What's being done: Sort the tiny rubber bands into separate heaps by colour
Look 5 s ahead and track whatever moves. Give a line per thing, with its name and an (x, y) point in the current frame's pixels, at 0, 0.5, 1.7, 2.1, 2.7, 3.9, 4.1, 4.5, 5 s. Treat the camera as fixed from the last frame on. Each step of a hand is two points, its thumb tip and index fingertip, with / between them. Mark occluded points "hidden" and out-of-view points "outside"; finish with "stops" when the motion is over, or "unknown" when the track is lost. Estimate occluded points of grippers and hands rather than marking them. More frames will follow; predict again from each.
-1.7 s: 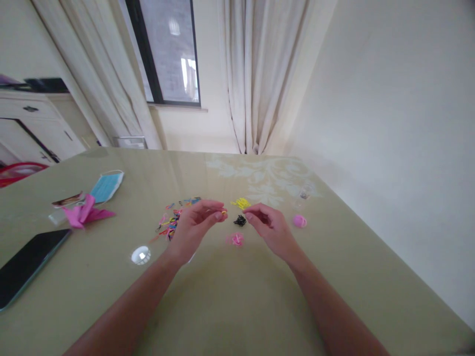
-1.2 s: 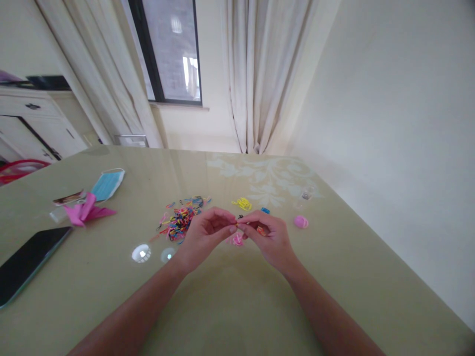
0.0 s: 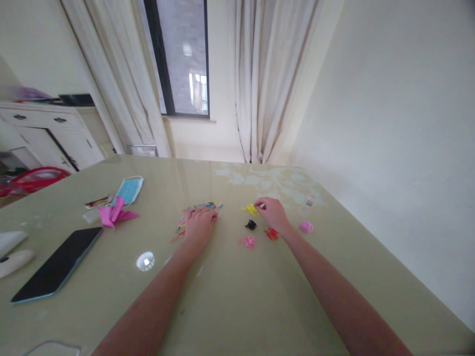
black rubber band: hidden hidden hidden hidden hidden (222, 215) (224, 211) (220, 210) (236, 216)
left hand: (214, 217)/(216, 220) (214, 214)/(216, 215) (214, 216)/(218, 212) (247, 230)/(247, 224) (244, 224)/(245, 224) (218, 216)/(221, 217) (221, 210)/(223, 211) (218, 212)/(220, 211) (232, 215)/(233, 214)
right hand: (258, 208)/(253, 208) (258, 212)/(254, 213) (250, 222)/(250, 223) (251, 229)/(250, 228) (257, 229)/(253, 229) (278, 214)/(275, 218) (277, 211)/(273, 212) (257, 217)/(252, 217) (246, 227)/(245, 217)

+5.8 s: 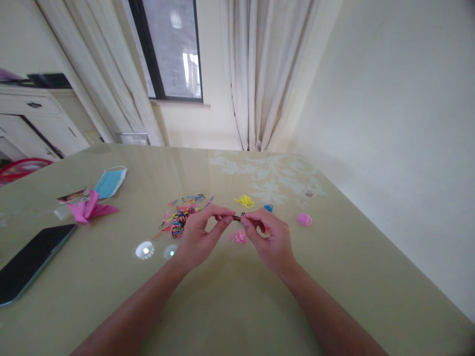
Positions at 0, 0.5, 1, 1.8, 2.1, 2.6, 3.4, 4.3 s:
black rubber band: (237, 218) (247, 209) hidden hidden hidden hidden hidden hidden
black rubber band: hidden hidden hidden (210, 195) (219, 199) (227, 205) (237, 214) (245, 213)
left hand: (230, 217)/(233, 215) (207, 210)/(204, 205) (207, 205)/(207, 207) (205, 197)/(207, 197) (211, 200)/(212, 197) (222, 207)/(219, 203) (233, 216)/(230, 209) (201, 209)/(201, 209)
right hand: (245, 220)/(242, 223) (252, 208)/(250, 210) (249, 214)/(248, 217) (251, 214)/(249, 216) (250, 213)/(249, 216) (242, 213)/(243, 207) (245, 214)/(239, 215) (249, 213)/(245, 215)

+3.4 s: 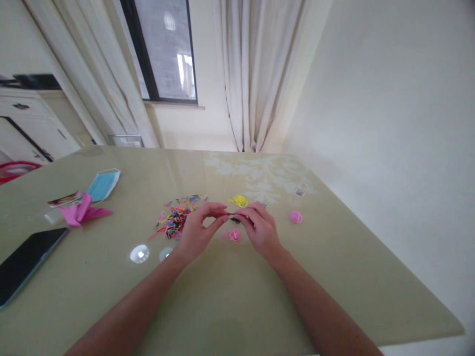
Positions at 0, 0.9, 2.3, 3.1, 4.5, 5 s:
left hand: (227, 215)/(225, 209) (197, 210)/(196, 210) (223, 216)/(222, 211) (202, 211)/(205, 213) (209, 198)/(211, 199) (211, 198)/(211, 199)

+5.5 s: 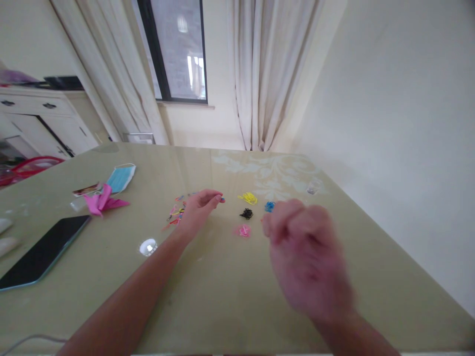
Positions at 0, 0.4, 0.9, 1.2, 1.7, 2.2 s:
blue rubber band: (222, 200) (240, 210) (243, 216) (243, 215) (271, 202) (271, 203)
left hand: (224, 197)/(222, 197) (238, 212)/(238, 212) (240, 212)/(237, 217) (241, 214)/(237, 220) (210, 203)/(207, 193) (210, 202)/(212, 204)
right hand: (278, 240)/(260, 243) (244, 215)/(241, 208) (247, 213)/(244, 217) (247, 213)/(245, 219) (275, 197)/(273, 200) (273, 201)/(269, 203)

